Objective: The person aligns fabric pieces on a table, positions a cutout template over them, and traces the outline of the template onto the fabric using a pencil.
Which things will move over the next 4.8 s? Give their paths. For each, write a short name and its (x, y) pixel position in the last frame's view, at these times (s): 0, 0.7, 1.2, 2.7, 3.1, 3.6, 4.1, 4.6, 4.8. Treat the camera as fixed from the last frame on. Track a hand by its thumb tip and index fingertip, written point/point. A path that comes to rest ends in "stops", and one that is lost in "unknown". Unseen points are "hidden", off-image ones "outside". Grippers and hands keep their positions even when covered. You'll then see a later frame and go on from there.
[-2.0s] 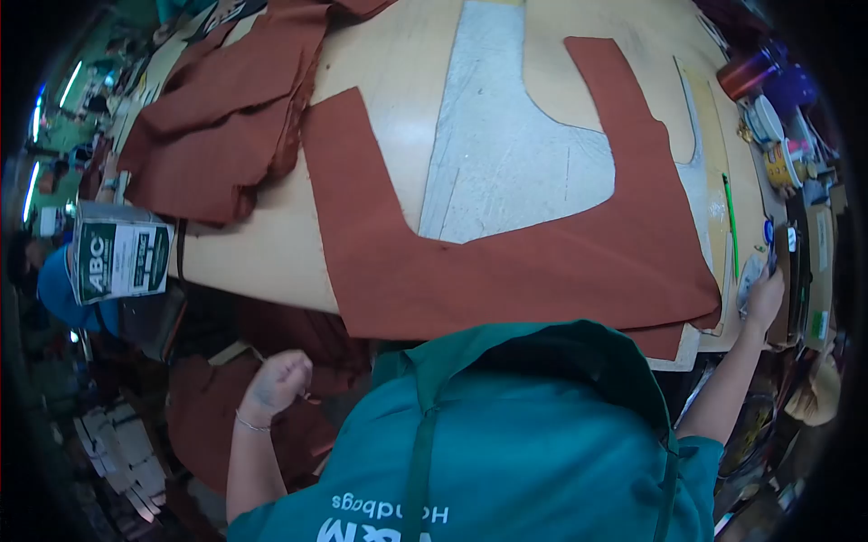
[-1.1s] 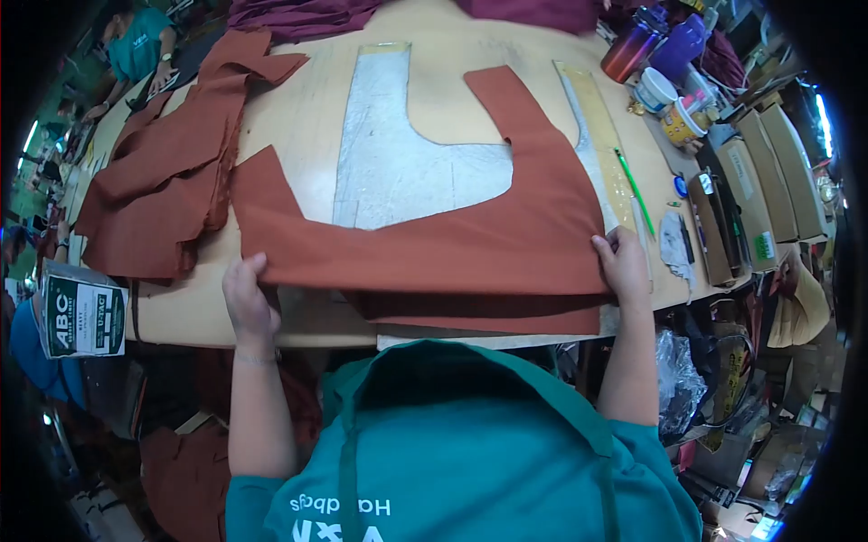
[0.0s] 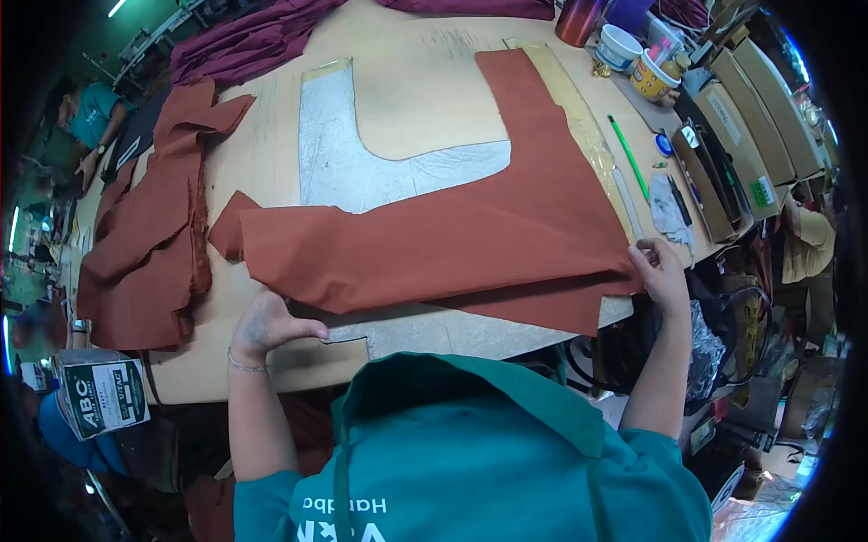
rust-brown U-shaped fabric piece: (448, 244) (425, 281) (424, 292) (424, 194) (429, 224) (434, 235) (435, 225) stops
green pencil: (629, 159) (629, 159) (629, 159) (629, 159) (629, 159) (629, 159) (629, 159) (649, 129) (679, 139)
left hand: (326, 318)/(305, 260) (277, 356)/(278, 314) (328, 407)/(317, 386) (256, 243)/(286, 229) (307, 316)/(284, 274) (311, 161)/(293, 141) (314, 133)/(301, 115) (347, 241)/(329, 200) (347, 242)/(330, 200)
right hand: (632, 253)/(638, 251) (623, 253)/(612, 246) (612, 291)/(605, 258) (595, 195)/(588, 181) (576, 265)/(605, 219) (524, 219)/(544, 176) (580, 205)/(598, 181) (655, 148)/(646, 139) (686, 161)/(675, 144)

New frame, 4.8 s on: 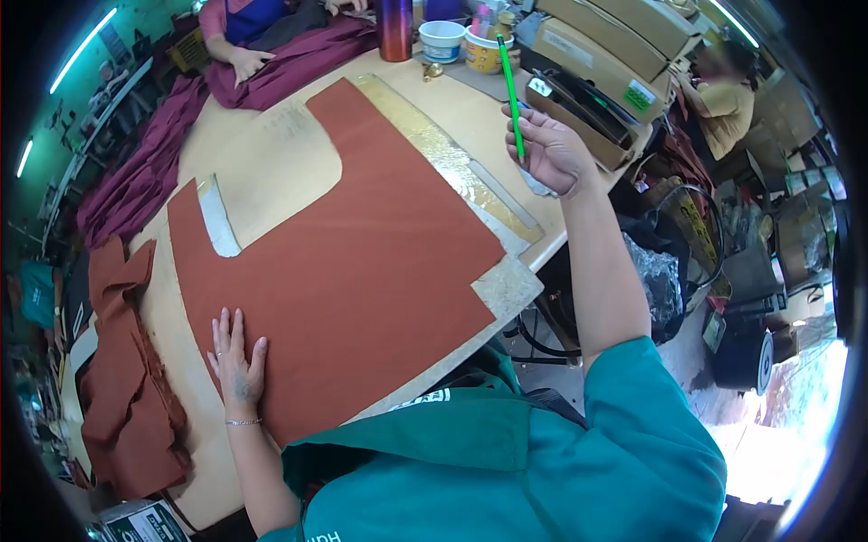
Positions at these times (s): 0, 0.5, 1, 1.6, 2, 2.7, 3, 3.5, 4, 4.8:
grey bag template with yellow taped edge: (448, 163) (448, 163) (462, 183) (490, 145) (441, 51) (502, 56) (494, 65) (474, 105) (292, 315) (316, 296)
green pencil: (511, 100) (499, 121) (487, 138) (644, 32) (620, 34) (710, 83) (755, 137) (787, 176) (529, 149) (417, 180)
left hand: (264, 342)/(237, 313) (264, 344)/(237, 316) (282, 367)/(239, 332) (294, 377)/(243, 334) (338, 312)/(299, 262) (433, 276)/(405, 229) (366, 297)/(329, 256) (301, 295)/(283, 267) (188, 366)/(168, 335) (226, 356)/(197, 335)
right hand: (519, 120)/(502, 110) (508, 156)/(513, 152) (488, 182)/(487, 182) (604, 78)/(593, 54) (561, 45)/(562, 30) (651, 80)/(650, 63) (730, 127)/(726, 113) (759, 172)/(745, 151) (511, 191)/(513, 169) (428, 196)/(438, 169)

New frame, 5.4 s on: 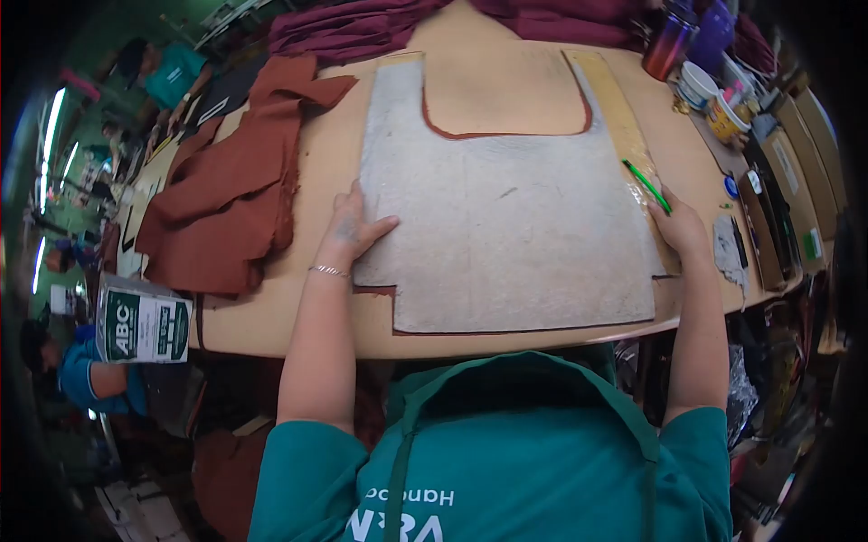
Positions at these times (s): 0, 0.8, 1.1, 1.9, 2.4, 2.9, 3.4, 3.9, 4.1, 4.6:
grey bag template with yellow taped edge: (509, 217) (509, 219) (526, 226) (526, 225) (502, 220) (513, 203) (502, 205) (501, 205) (499, 208) (525, 210)
green pencil: (647, 187) (652, 186) (661, 192) (662, 195) (641, 305) (662, 244) (666, 195) stops
left hand: (394, 224)/(354, 180) (386, 218)/(365, 196) (384, 229)/(359, 192) (382, 246)/(357, 208) (416, 336)/(416, 314) (385, 278)/(383, 262) (367, 205)/(352, 198) (376, 219)/(366, 199) stops
right hand: (652, 205)/(664, 188) (653, 208)/(671, 202) (660, 226)/(670, 213) (661, 224)/(672, 212) (647, 327)/(651, 307) (667, 273)/(673, 258) (665, 223)/(671, 220) (663, 223)/(670, 224) (662, 226)/(671, 227) (657, 228)/(669, 226)

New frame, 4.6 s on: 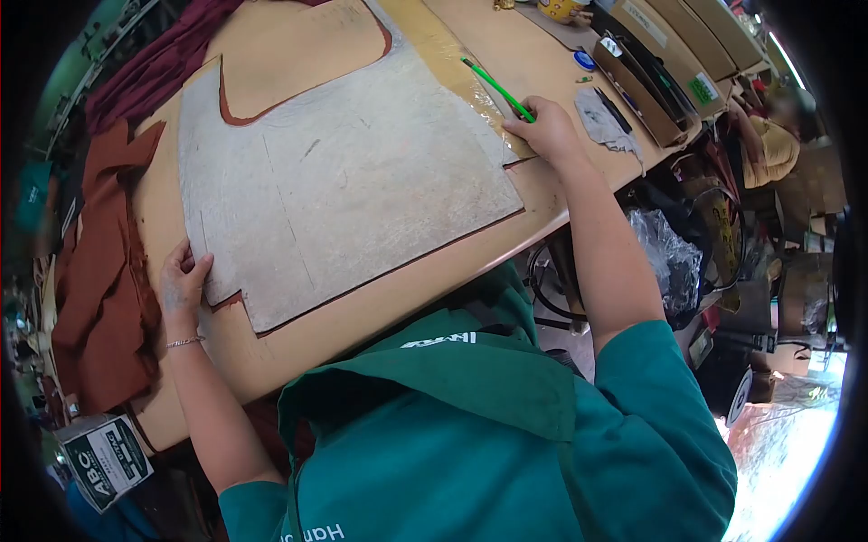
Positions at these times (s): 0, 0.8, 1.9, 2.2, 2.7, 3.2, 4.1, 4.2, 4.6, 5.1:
grey bag template with yellow taped edge: (342, 173) (330, 170) (327, 175) (330, 176) (324, 173) (338, 172) (323, 177) stops
green pencil: (498, 89) (498, 94) (500, 94) (502, 93) (497, 95) (495, 94) (423, 90) (303, 158) (222, 256) (235, 251)
left hand: (207, 256)/(196, 234) (213, 263)/(197, 248) (211, 263)/(188, 242) (210, 264)/(187, 242) (212, 263)/(189, 242) (211, 262)/(188, 238) (209, 283)/(180, 257) (210, 284)/(181, 256) (215, 298)/(181, 254) (217, 300)/(182, 254)
right hand: (504, 127)/(519, 119) (508, 127)/(523, 118) (512, 123)/(523, 120) (512, 123)/(524, 119) (508, 127)/(523, 117) (504, 130)/(518, 118) (390, 94)/(384, 116) (273, 172)/(288, 199) (208, 303)/(213, 296) (224, 294)/(227, 288)

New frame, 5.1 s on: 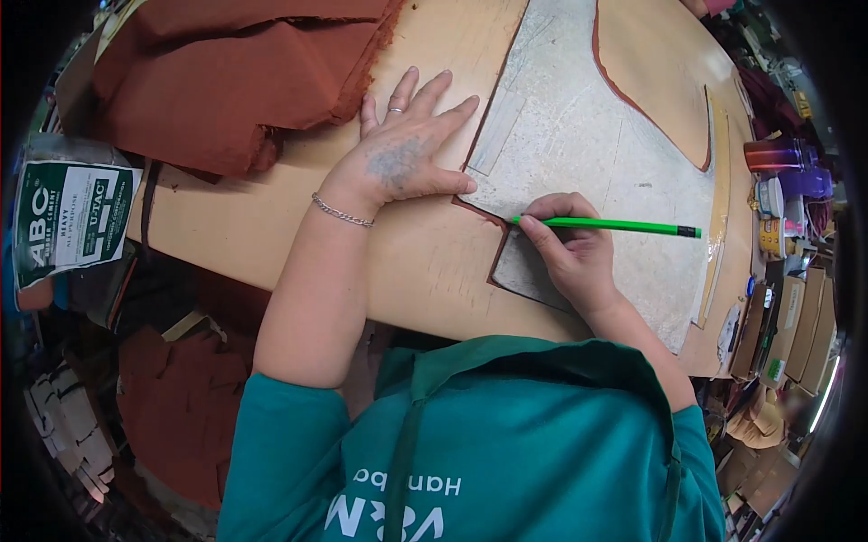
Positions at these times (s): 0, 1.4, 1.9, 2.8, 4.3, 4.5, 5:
green pencil: (606, 225) (584, 172) (596, 171) (566, 196) (608, 202) (628, 204) (736, 350)
left hand: (465, 192)/(468, 103) (502, 279)/(497, 192) (496, 277)/(496, 194) (494, 279)/(496, 192) (501, 275)/(456, 180) (502, 273)/(453, 178) (559, 306)/(573, 238)
right hand: (524, 222)/(532, 219) (516, 234)/(525, 223) (524, 225)/(529, 212) (502, 262)/(516, 251) (533, 220)/(544, 219) (566, 213)/(566, 215) (725, 331)/(723, 329)

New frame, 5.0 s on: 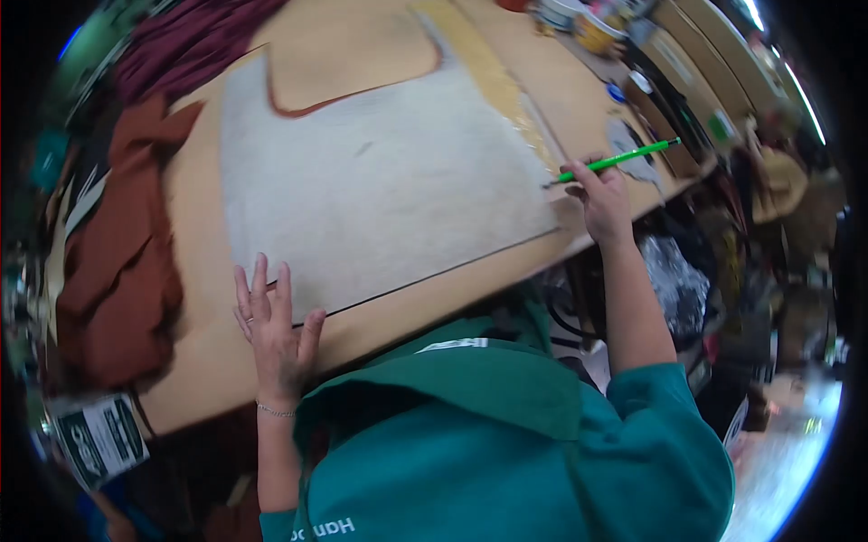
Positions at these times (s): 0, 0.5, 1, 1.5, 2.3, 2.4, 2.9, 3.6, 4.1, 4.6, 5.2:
grey bag template with yellow taped edge: (387, 176) (387, 176) (387, 176) (387, 176) (387, 176) (387, 176) (391, 179) (388, 194) (366, 178) (326, 160) (326, 160)
green pencil: (613, 161) (612, 166) (611, 165) (611, 156) (525, 87) (506, 47) (548, 121) (551, 139) (390, 18) (288, 34) (294, 36)
left hand: (322, 311)/(282, 266) (542, 227)/(546, 189) (549, 231)/(546, 168) (545, 229)/(547, 168) (298, 235)/(280, 208) (276, 229)/(261, 203) (358, 97)/(355, 90) (353, 111)/(348, 101) (229, 107)/(217, 115) (228, 113)/(220, 115) (224, 64)/(223, 73)
right hand: (577, 160)/(577, 161) (570, 172)/(573, 174) (572, 172)/(575, 170) (572, 172)/(576, 172) (487, 106)/(489, 105) (490, 87)/(487, 86) (557, 155)/(567, 141) (561, 172)/(568, 156) (371, 54)/(369, 57) (266, 71)/(266, 68) (269, 69)/(266, 66)

